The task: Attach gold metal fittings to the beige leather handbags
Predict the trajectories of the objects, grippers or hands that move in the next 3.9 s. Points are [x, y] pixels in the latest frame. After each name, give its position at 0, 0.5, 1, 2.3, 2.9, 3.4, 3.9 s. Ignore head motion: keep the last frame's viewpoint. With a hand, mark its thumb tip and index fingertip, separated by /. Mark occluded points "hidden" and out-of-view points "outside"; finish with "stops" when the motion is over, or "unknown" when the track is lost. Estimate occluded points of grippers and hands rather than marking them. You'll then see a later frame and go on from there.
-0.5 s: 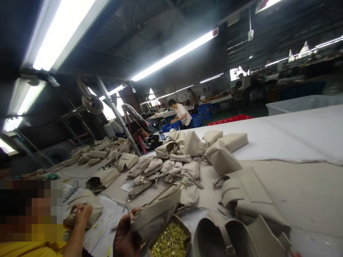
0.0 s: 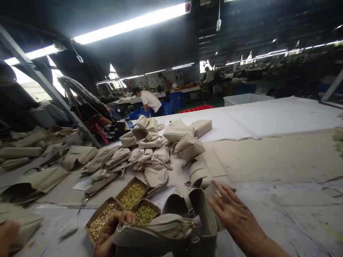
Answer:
beige leather handbag: [196, 216] [192, 218] [199, 231] [202, 222] [214, 221] [212, 224] [209, 225]
beige zippered inner pouch: [155, 236] [153, 236] [152, 229] [178, 223] [199, 231] [190, 228] [184, 235]
left hand: [127, 226]/[122, 228] [134, 224]/[133, 227] [131, 222]/[134, 219] [166, 184]/[171, 179] [200, 205]/[199, 204] [189, 204]/[192, 209] [186, 204]/[189, 211]
right hand: [220, 204]/[209, 201] [216, 194]/[201, 186] [183, 200]/[174, 198] [183, 176]/[180, 188] [189, 176]/[184, 185] [187, 181]/[186, 195] [190, 192]/[186, 188]

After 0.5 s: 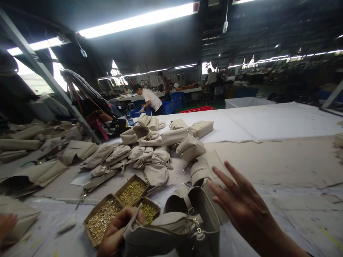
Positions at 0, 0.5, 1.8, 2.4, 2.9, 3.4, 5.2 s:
beige leather handbag: [197, 218] [201, 231] [204, 223] [216, 221] [215, 224] [212, 226] hidden
beige zippered inner pouch: [160, 234] [157, 226] [181, 218] [199, 227] [193, 226] [192, 230] hidden
left hand: [138, 222]/[136, 224] [134, 219]/[138, 217] [170, 183]/[175, 178] [205, 205]/[203, 204] [192, 204]/[195, 209] [189, 203]/[191, 211] unknown
right hand: [221, 194]/[206, 185] [185, 200]/[176, 197] [185, 176]/[182, 188] [192, 176]/[186, 185] [190, 181]/[188, 195] [192, 192]/[188, 188] unknown

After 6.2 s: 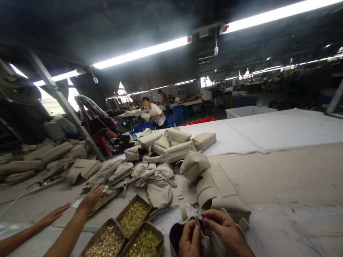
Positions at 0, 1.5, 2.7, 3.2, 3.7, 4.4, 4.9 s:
beige leather handbag: [206, 239] [218, 243] [215, 244] [212, 255] [216, 248] [212, 253] outside
beige zippered inner pouch: [203, 241] [209, 248] [202, 247] outside [200, 254] outside outside
left hand: [198, 226]/[199, 225] [204, 227]/[202, 227] [187, 228]/[187, 219] [178, 241]/[180, 229] [186, 227]/[188, 223] [194, 218]/[188, 224] [189, 215]/[184, 222]
right hand: [202, 220]/[202, 216] [208, 226]/[208, 229] [211, 217]/[210, 222] [199, 228]/[199, 234] [204, 221]/[204, 224] [200, 225]/[198, 231] [190, 225]/[187, 231]

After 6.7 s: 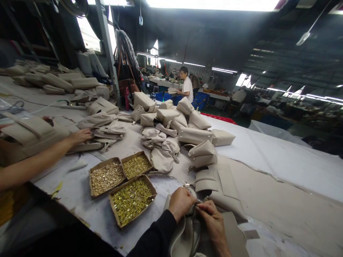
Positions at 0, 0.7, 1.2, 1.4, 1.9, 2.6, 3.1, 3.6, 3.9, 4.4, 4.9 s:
right hand: [197, 209]/[198, 209] [197, 208]/[198, 206] [196, 205]/[201, 204] [196, 205]/[200, 204] [196, 204]/[196, 218] [196, 201]/[197, 217] [201, 204]/[200, 219] [203, 205]/[200, 220] [202, 207]/[198, 220] [198, 205]/[196, 219] [199, 205]/[197, 219]

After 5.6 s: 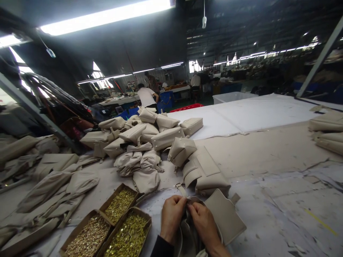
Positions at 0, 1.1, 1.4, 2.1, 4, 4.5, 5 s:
beige leather handbag: [203, 227] [193, 231] [193, 232] [196, 233] hidden hidden hidden
small gold metal fitting: hidden hidden hidden hidden hidden [78, 245] [145, 196]
left hand: [185, 198]/[186, 203] [177, 204]/[174, 201] [178, 204]/[175, 202] [175, 207]/[174, 202] [53, 220]/[57, 219] unknown
right hand: [189, 203]/[191, 215] [178, 199]/[176, 199] [176, 198]/[178, 201] [178, 203]/[172, 196] [92, 247]/[91, 250] [80, 245]/[79, 250] [145, 199]/[146, 201]

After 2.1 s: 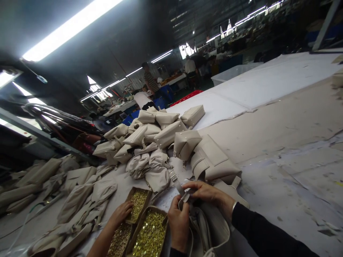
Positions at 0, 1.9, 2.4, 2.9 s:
small gold metal fitting: hidden hidden [107, 246] [151, 199]
left hand: [186, 202]/[185, 197] [81, 229]/[86, 227] unknown
right hand: [187, 200]/[181, 193] [121, 245]/[122, 247] [109, 246]/[109, 250] [151, 202]/[154, 203]

